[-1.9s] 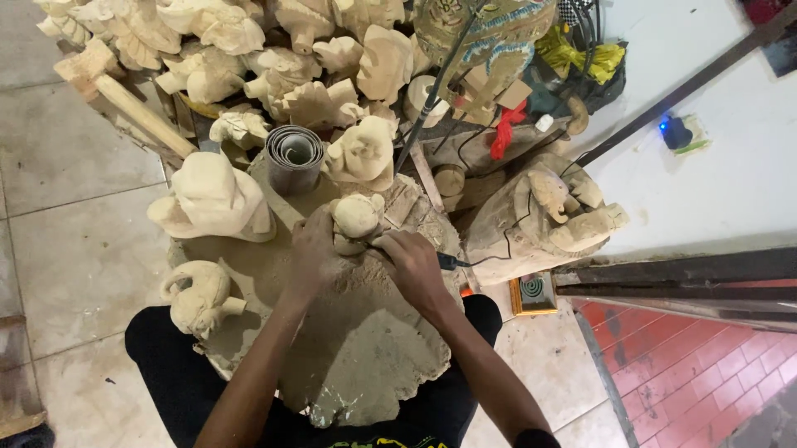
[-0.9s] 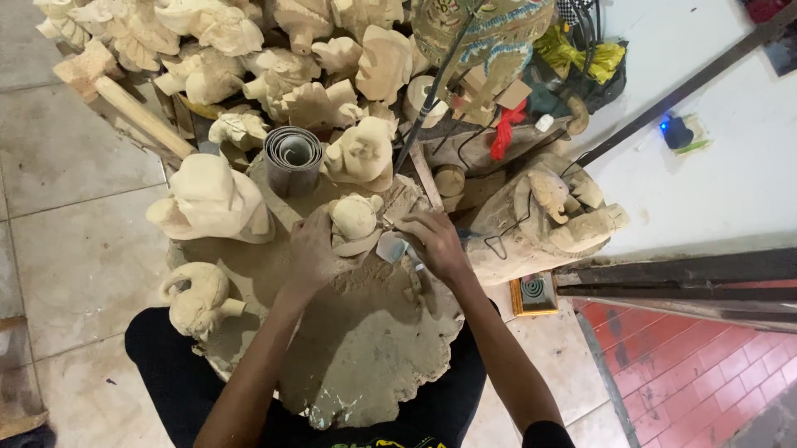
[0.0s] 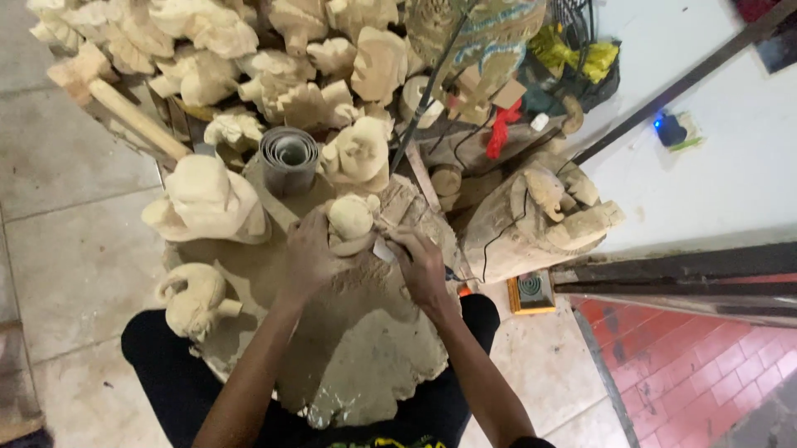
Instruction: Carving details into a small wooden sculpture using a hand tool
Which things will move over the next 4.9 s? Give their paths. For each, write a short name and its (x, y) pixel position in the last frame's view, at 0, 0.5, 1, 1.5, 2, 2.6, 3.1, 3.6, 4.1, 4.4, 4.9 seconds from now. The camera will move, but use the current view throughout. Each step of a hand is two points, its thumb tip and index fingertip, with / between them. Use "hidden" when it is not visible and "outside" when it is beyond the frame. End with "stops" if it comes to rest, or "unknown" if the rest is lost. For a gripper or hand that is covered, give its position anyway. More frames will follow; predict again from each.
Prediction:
small wooden figurine with round head: (350, 225) (351, 223) (354, 220) (352, 224) (352, 223) (349, 226) (351, 224) (353, 218) (351, 220) (350, 219) (361, 211)
left hand: (366, 259)/(336, 209) (375, 256)/(338, 208) (372, 247)/(337, 205) (370, 249)/(337, 207) (370, 253)/(338, 203) (365, 253)/(335, 209) (368, 246)/(336, 208) (368, 248)/(337, 204) (370, 241)/(336, 210) (368, 242)/(328, 218) (353, 241)/(335, 200)
right hand: (387, 242)/(391, 236) (379, 247)/(383, 240) (380, 249)/(382, 242) (393, 236)/(393, 232) (390, 236)/(392, 232) (385, 241)/(387, 236) (380, 241)/(380, 234) (379, 246)/(380, 243) (374, 249)/(377, 245) (372, 251)/(378, 245) (377, 242)/(379, 236)

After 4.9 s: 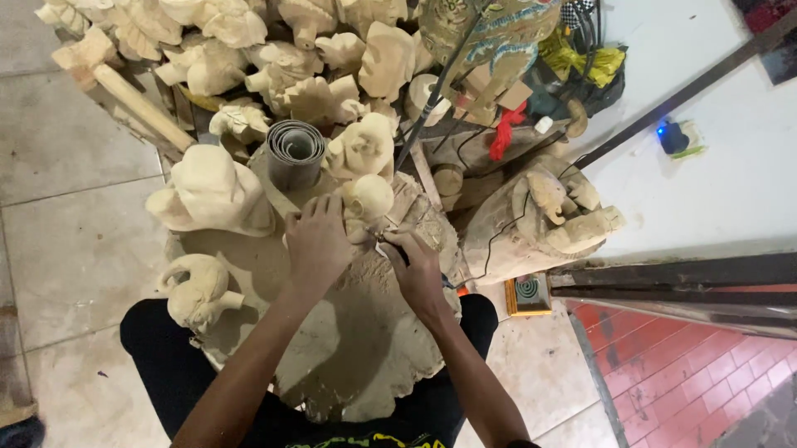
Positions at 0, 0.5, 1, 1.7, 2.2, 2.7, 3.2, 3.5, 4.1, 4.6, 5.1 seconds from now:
small wooden figurine with round head: (365, 209) (362, 200) (348, 205) (346, 212) (354, 207) (356, 207) (352, 207) (353, 208) stops
black corded rotary carving tool: (403, 256) (411, 252) (403, 245) (408, 242) (412, 232) (418, 227) (417, 227) (416, 231) (412, 240) (411, 245) (406, 254)
left hand: (356, 239)/(339, 197) (375, 247)/(337, 189) (372, 226)/(330, 188) (371, 207)/(339, 174) (381, 199)/(352, 165) (372, 194)/(352, 159) (372, 192)/(351, 161) (371, 193)/(352, 162) (375, 195)/(355, 165) stops
right hand: (381, 240)/(384, 234) (390, 246)/(394, 233) (382, 233)/(378, 222) (389, 236)/(386, 223) (386, 222)/(387, 211) (390, 221)/(391, 215) (390, 220)/(391, 216) (386, 225)/(390, 222) (384, 236)/(387, 232) (383, 241)/(385, 237) (376, 253)/(379, 248)

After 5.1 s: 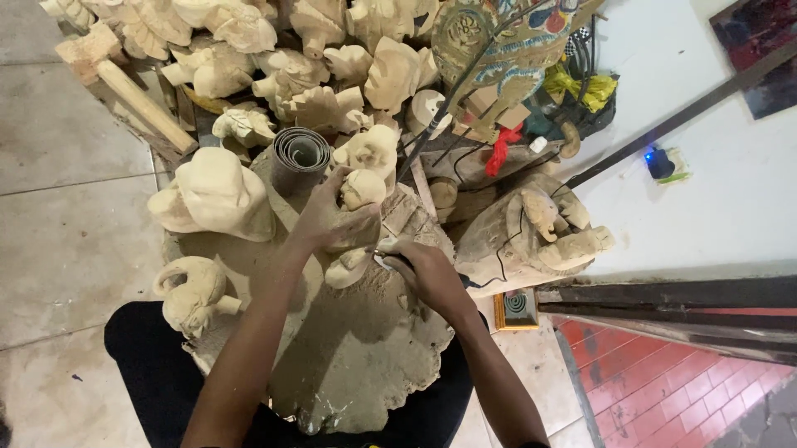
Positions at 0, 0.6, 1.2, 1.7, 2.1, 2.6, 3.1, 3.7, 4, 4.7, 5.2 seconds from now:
black corded rotary carving tool: (410, 263) (418, 247) (414, 255) (413, 255) (414, 255) (418, 245) (423, 226) (423, 228) (424, 230) (419, 252) (415, 256)
right hand: (381, 261)/(383, 256) (394, 239)/(395, 234) (386, 252)/(390, 246) (386, 252)/(394, 249) (387, 251)/(392, 247) (391, 238)/(397, 238) (392, 224)/(399, 227) (393, 227)/(403, 230) (395, 229)/(404, 234) (393, 251)/(395, 244) (389, 255)/(393, 255)

